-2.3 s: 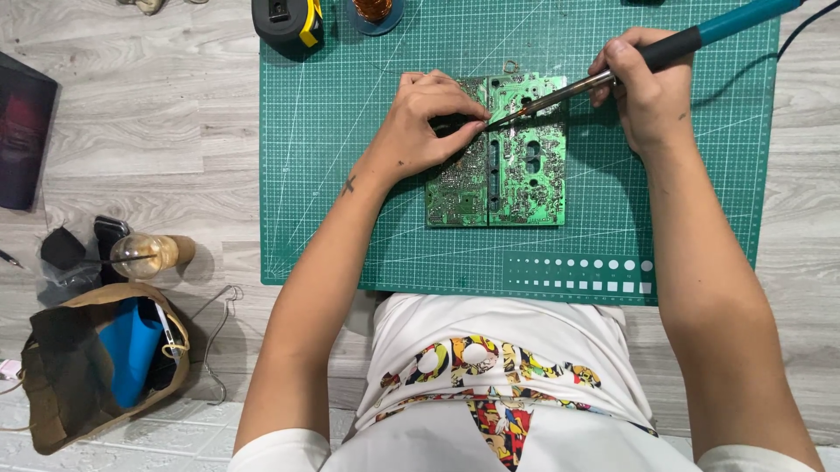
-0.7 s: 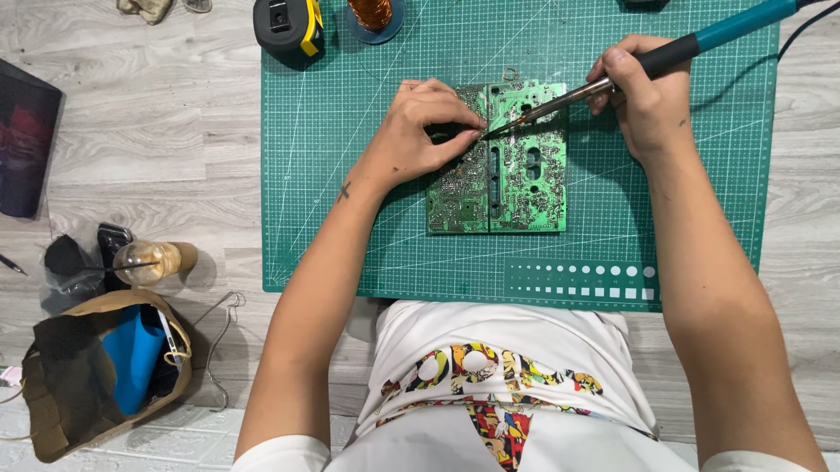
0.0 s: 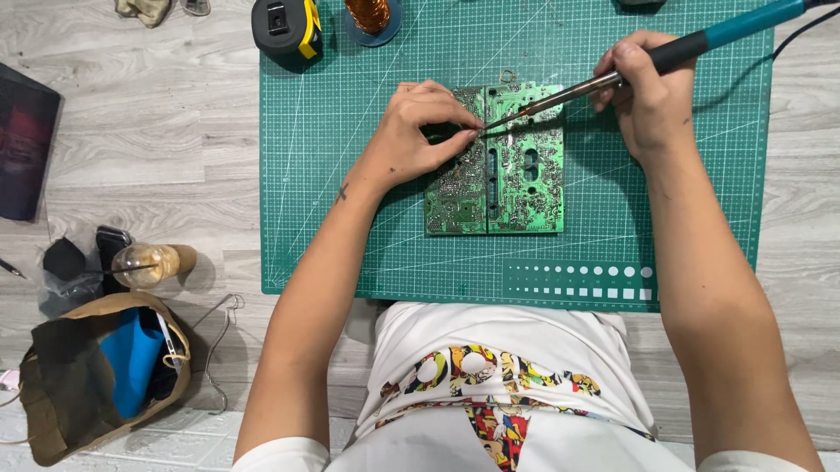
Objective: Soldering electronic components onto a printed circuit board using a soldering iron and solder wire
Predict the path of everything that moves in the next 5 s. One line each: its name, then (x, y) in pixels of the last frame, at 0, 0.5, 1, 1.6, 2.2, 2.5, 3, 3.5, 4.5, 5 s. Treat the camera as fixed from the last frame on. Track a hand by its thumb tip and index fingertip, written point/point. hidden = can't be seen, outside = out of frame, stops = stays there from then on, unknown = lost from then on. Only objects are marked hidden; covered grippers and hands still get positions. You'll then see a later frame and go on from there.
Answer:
teal and black soldering iron: (643, 64) (649, 51) (633, 44) (607, 37) (611, 61) (598, 73) stops
left hand: (476, 134)/(481, 131) (470, 114)/(472, 110) (465, 107)/(468, 100) (464, 102)/(463, 96) (401, 71)/(400, 61) (395, 64)/(396, 58) (397, 65)/(400, 58) (400, 66)/(400, 56) (407, 68)/(409, 59) (408, 67)/(411, 59)
right hand: (615, 48)/(611, 66) (632, 25)/(621, 42) (618, 27)/(607, 31) (599, 41)/(600, 59) (613, 66)/(591, 28) (604, 77)/(578, 47) (606, 78)/(579, 50) (604, 80)/(579, 50) (601, 87)/(576, 53) (600, 84)/(572, 60)

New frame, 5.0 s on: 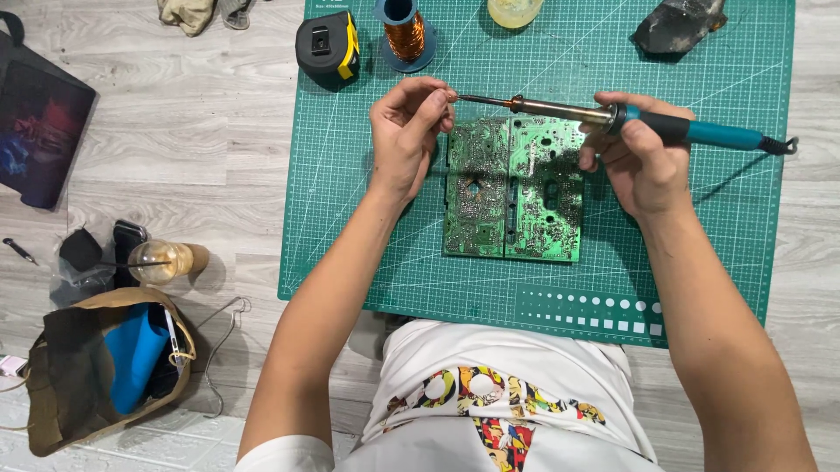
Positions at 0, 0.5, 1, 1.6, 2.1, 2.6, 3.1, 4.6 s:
teal and black soldering iron: (618, 119) (616, 119) (616, 116) (613, 120) (604, 125) (599, 126) (598, 133) (604, 130)
thin piece of wire: hidden hidden hidden hidden (449, 99) (438, 101) (429, 101) (431, 93)
left hand: (444, 97)/(446, 89) (444, 97)/(446, 89) (445, 97)/(447, 90) (460, 106)/(465, 93) (463, 106)/(465, 98) (464, 119)/(458, 98) (463, 115)/(452, 104) (423, 91)/(429, 92)
right hand: (624, 126)/(597, 101) (618, 128)/(596, 96) (626, 119)/(597, 94) (620, 124)/(593, 98) (608, 134)/(585, 103) (615, 129)/(582, 106) (618, 130)/(578, 112) (619, 133)/(585, 106)

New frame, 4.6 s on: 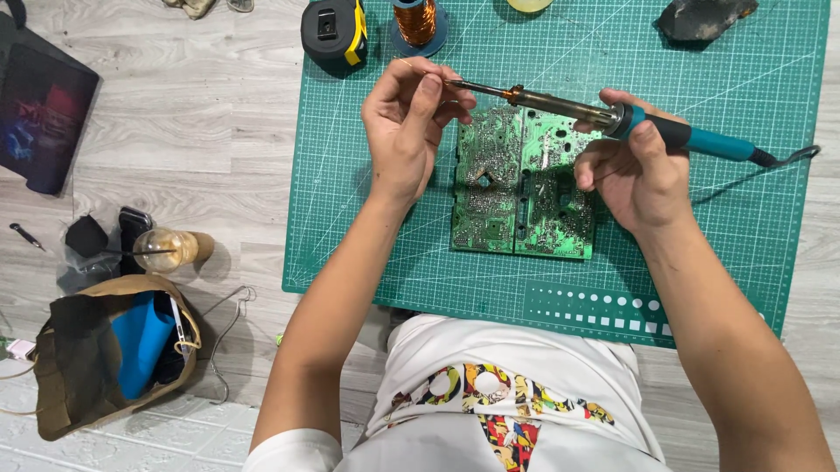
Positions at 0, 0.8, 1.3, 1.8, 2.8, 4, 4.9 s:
teal and black soldering iron: (623, 122) (621, 123) (619, 123) (615, 127) (608, 133) (616, 128) (617, 150)
thin piece of wire: (442, 81) (444, 87) (436, 84) (420, 89) (412, 98) (437, 90) (416, 110)
left hand: (434, 79)/(440, 80) (465, 99)/(451, 83) (461, 99)/(449, 81) (460, 104)/(434, 75) (460, 109)/(413, 84) (464, 113)/(428, 69) (467, 123)/(422, 86)
right hand: (640, 126)/(604, 96) (634, 126)/(600, 97) (634, 129)/(599, 100) (626, 133)/(593, 108) (619, 134)/(586, 119) (629, 130)/(595, 109) (620, 160)/(593, 133)

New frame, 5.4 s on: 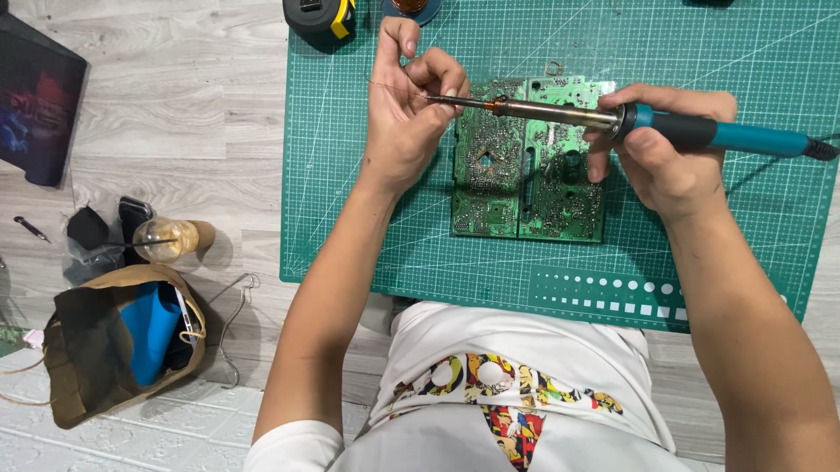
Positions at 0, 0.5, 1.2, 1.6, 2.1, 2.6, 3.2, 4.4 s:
teal and black soldering iron: (627, 123) (656, 95) (646, 93) (645, 92) (672, 82) (673, 38) (659, 36) (659, 36)
thin piece of wire: (402, 89) (443, 52) (435, 50) (430, 45) (402, 30) hidden hidden (521, 138)
left hand: (459, 97)/(409, 63) (453, 74)/(464, 47) (438, 56)/(454, 48) (435, 57)/(451, 46) (420, 48)/(431, 38) (505, 106)/(506, 93) (509, 107)/(511, 99) (524, 127)/(519, 144)
right hand: (632, 137)/(601, 104) (663, 100)/(628, 73) (655, 101)/(623, 69) (657, 99)/(625, 67) (683, 83)/(650, 60) (695, 37)/(668, 31) (682, 51)/(640, 48) (531, 154)/(534, 146)

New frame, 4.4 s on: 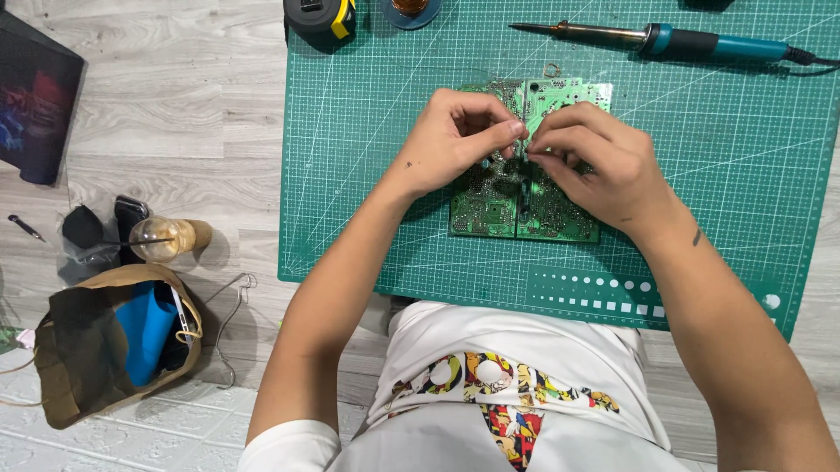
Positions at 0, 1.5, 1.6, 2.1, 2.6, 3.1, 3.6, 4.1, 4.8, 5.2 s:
left hand: (526, 128)/(521, 145) (522, 151)/(523, 145) (524, 152)/(524, 146) (528, 153)/(534, 145) (531, 149)/(533, 152) (528, 148)/(531, 149) (528, 148)/(533, 151) (527, 149)/(532, 153) stops
right hand: (532, 155)/(535, 147) (528, 162)/(535, 158) (527, 165)/(535, 155) (528, 153)/(539, 157) (534, 152)/(543, 158) (534, 155)/(543, 158) (542, 155)/(541, 158) (538, 161)/(538, 165) (533, 168)/(534, 170) (531, 169)/(530, 170)

